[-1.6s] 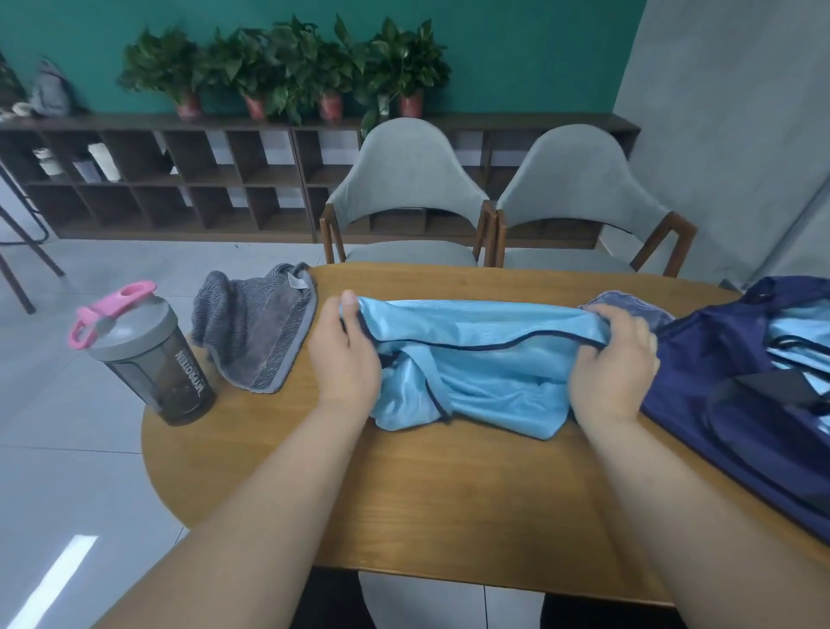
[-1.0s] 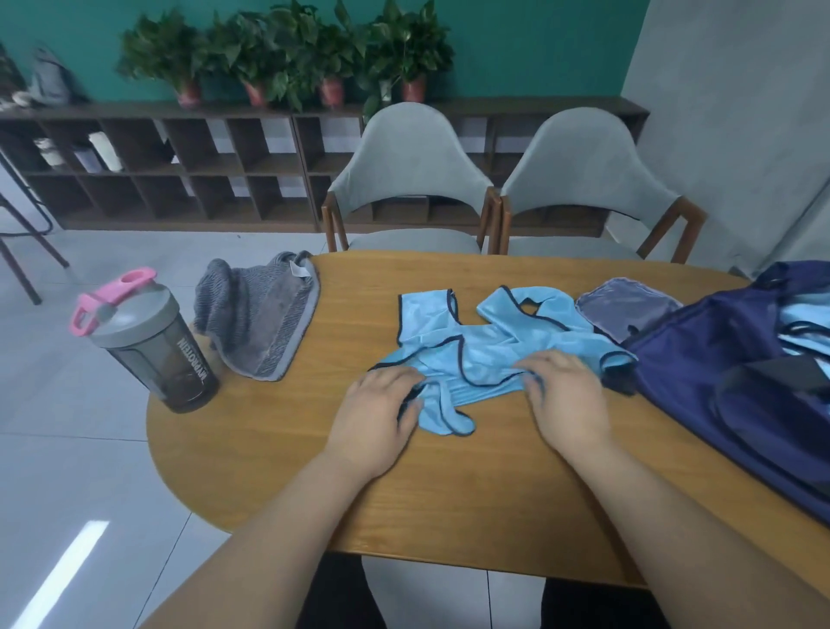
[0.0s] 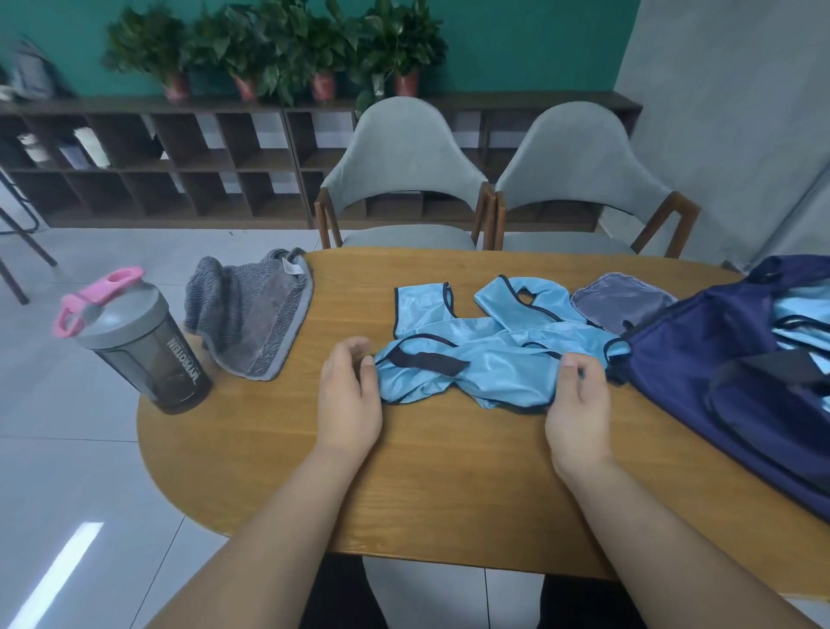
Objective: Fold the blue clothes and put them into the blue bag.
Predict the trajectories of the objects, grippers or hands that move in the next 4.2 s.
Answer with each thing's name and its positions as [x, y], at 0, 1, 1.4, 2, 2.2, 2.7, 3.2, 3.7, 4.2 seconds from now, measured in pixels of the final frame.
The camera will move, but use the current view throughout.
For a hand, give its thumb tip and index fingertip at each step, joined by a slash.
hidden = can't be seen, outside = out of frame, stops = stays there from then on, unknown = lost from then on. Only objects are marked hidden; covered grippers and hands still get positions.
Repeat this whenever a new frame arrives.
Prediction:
light blue sports vest with dark trim: [486, 350] [472, 353] [473, 352] [467, 363] [471, 366] [477, 368] [472, 376] [473, 350] [473, 356]
left hand: [365, 360]/[368, 345] [354, 367]/[353, 347] [390, 385]/[396, 371] [332, 374]/[338, 361] [332, 372]/[334, 360] [430, 403]/[450, 354] [374, 333]/[382, 325] [441, 396]/[437, 353] [399, 396]/[407, 365]
right hand: [569, 358]/[554, 362] [487, 393]/[498, 354] [491, 396]/[496, 387] [539, 366]/[539, 366] [551, 364]/[547, 366] [457, 426]/[456, 383] [535, 393]/[557, 352] [535, 390]/[531, 376] [598, 367]/[585, 362]

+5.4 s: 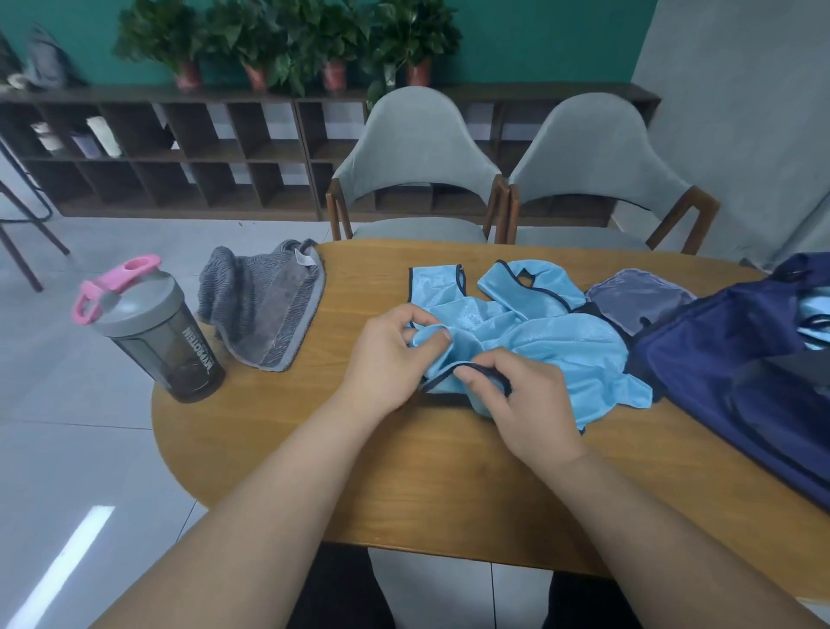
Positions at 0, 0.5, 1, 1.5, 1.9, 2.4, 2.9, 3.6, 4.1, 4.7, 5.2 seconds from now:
light blue sports vest with dark trim: [516, 342] [512, 342] [516, 340] [518, 341] [516, 340] [510, 340] [507, 353] [502, 349] [505, 360] [496, 359] [502, 355]
left hand: [448, 333]/[440, 330] [434, 330]/[433, 320] [455, 320]/[436, 360] [437, 343]/[445, 349] [466, 366]/[460, 341] [415, 337]/[416, 355] [405, 365]/[414, 353] [392, 350]/[402, 351] [400, 363]/[409, 354] [396, 363]/[404, 355] [391, 358]/[400, 347]
right hand: [463, 366]/[470, 373] [484, 374]/[474, 359] [467, 350]/[464, 343] [478, 363]/[486, 355] [472, 365]/[493, 366] [525, 384]/[519, 374] [533, 431]/[534, 408] [576, 363]/[584, 381] [525, 401]/[520, 408] [548, 321]/[552, 328] [500, 399]/[521, 387]

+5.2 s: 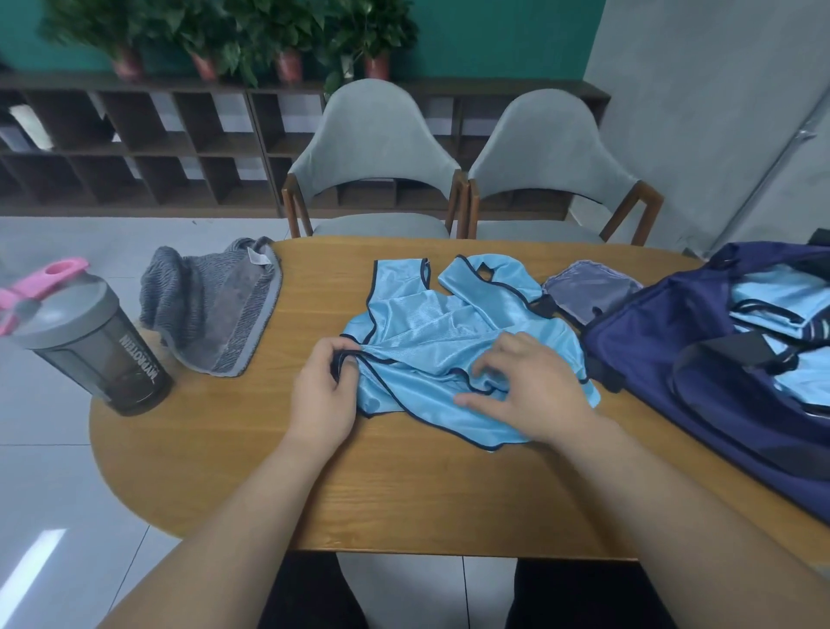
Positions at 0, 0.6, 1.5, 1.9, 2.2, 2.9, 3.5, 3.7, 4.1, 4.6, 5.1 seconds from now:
light blue sports vest with dark trim: [460, 350] [462, 353] [463, 355] [454, 347] [461, 349] [456, 347] [462, 334] [456, 317] [460, 327] [448, 346] [441, 347]
left hand: [349, 358]/[358, 347] [351, 356]/[357, 345] [337, 354]/[344, 347] [336, 353]/[343, 343] [335, 354]/[342, 343] [337, 353]/[340, 344] [313, 301]/[315, 299] [298, 262]/[310, 262] [320, 266]/[327, 256] [305, 320]/[311, 315] [313, 355]/[322, 339]
right hand: [459, 393]/[480, 380] [550, 295]/[538, 294] [480, 450]/[493, 420] [544, 349]/[537, 344] [564, 333]/[556, 321] [569, 369]/[573, 335] [600, 313]/[591, 293] [598, 285]/[598, 264] [579, 304]/[579, 287] [559, 337]/[560, 326] [524, 374]/[530, 343]

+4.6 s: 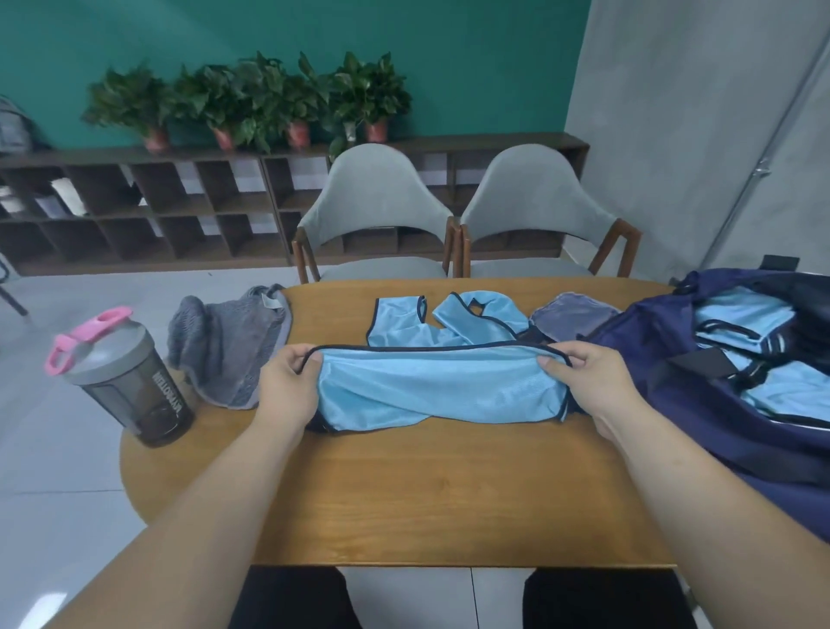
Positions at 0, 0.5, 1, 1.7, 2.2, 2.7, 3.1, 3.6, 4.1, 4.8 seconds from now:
light blue sports vest with dark trim: [441, 372] [435, 374] [433, 375] [437, 376] [440, 372] [440, 296] [445, 215] [451, 173] [437, 167] [438, 205]
left hand: [313, 354]/[318, 349] [320, 385]/[328, 371] [323, 380]/[328, 374] [322, 375]/[323, 377] [321, 367]/[326, 370] [303, 225]/[299, 232] [268, 47]/[261, 56] outside outside outside
right hand: [540, 360]/[540, 350] [513, 396]/[516, 367] [527, 377]/[522, 363] [522, 382]/[531, 364] [535, 362]/[541, 362] [579, 220]/[590, 217] [640, 53]/[645, 52] outside outside outside

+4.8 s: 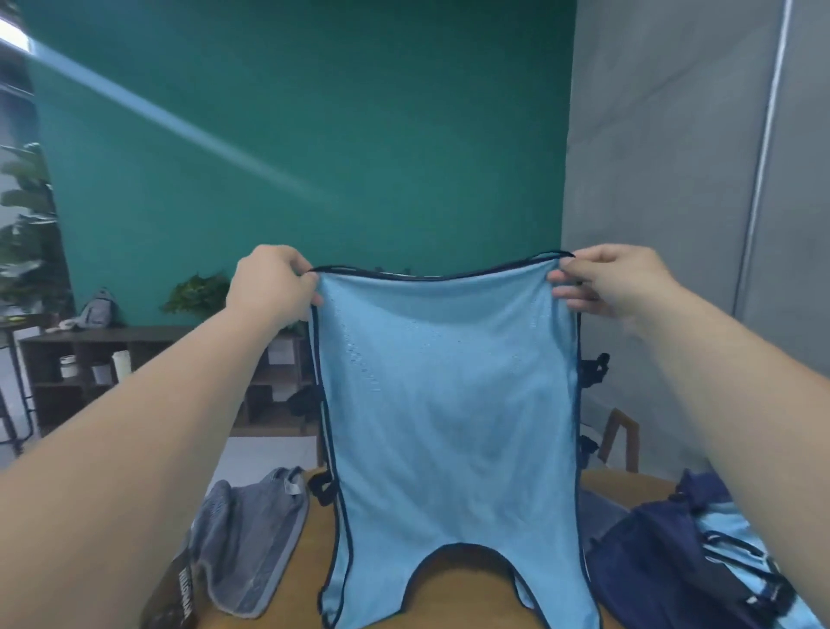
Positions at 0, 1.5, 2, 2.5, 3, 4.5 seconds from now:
light blue sports vest with dark trim: [451, 428] [438, 370] [447, 429] [435, 315] [429, 500] [430, 529]
left hand: [308, 272]/[310, 277] [271, 191]/[271, 199] [308, 281]/[310, 288] [319, 242]/[317, 243] [325, 534]/[324, 538] [309, 595]/[321, 586]
right hand: [572, 263]/[578, 262] [598, 203]/[600, 205] [563, 272]/[568, 271] [578, 251]/[580, 247] [553, 533]/[553, 533] [565, 586]/[562, 575]

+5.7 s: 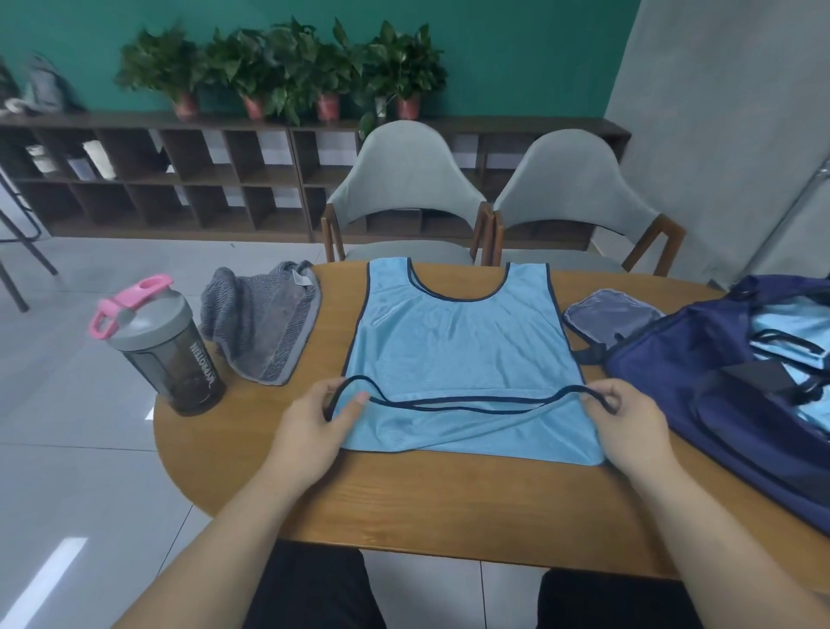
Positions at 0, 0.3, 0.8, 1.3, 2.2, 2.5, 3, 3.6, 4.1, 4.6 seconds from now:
light blue sports vest with dark trim: [464, 366] [461, 368] [467, 369] [476, 382] [474, 426] [472, 400] [469, 433] stops
left hand: [365, 397]/[354, 385] [343, 394]/[342, 395] [336, 372]/[341, 403] [326, 324]/[305, 364] [342, 379]/[353, 374] [362, 365]/[359, 342] [367, 354]/[357, 338] [390, 323]/[386, 325] [395, 310]/[380, 301] [419, 344]/[401, 318]
right hand: [584, 395]/[584, 393] [591, 389]/[591, 394] [600, 380]/[598, 383] [609, 345]/[611, 354] [607, 395]/[590, 381] [582, 362]/[575, 347] [574, 383]/[584, 373] [566, 384]/[572, 375] stops

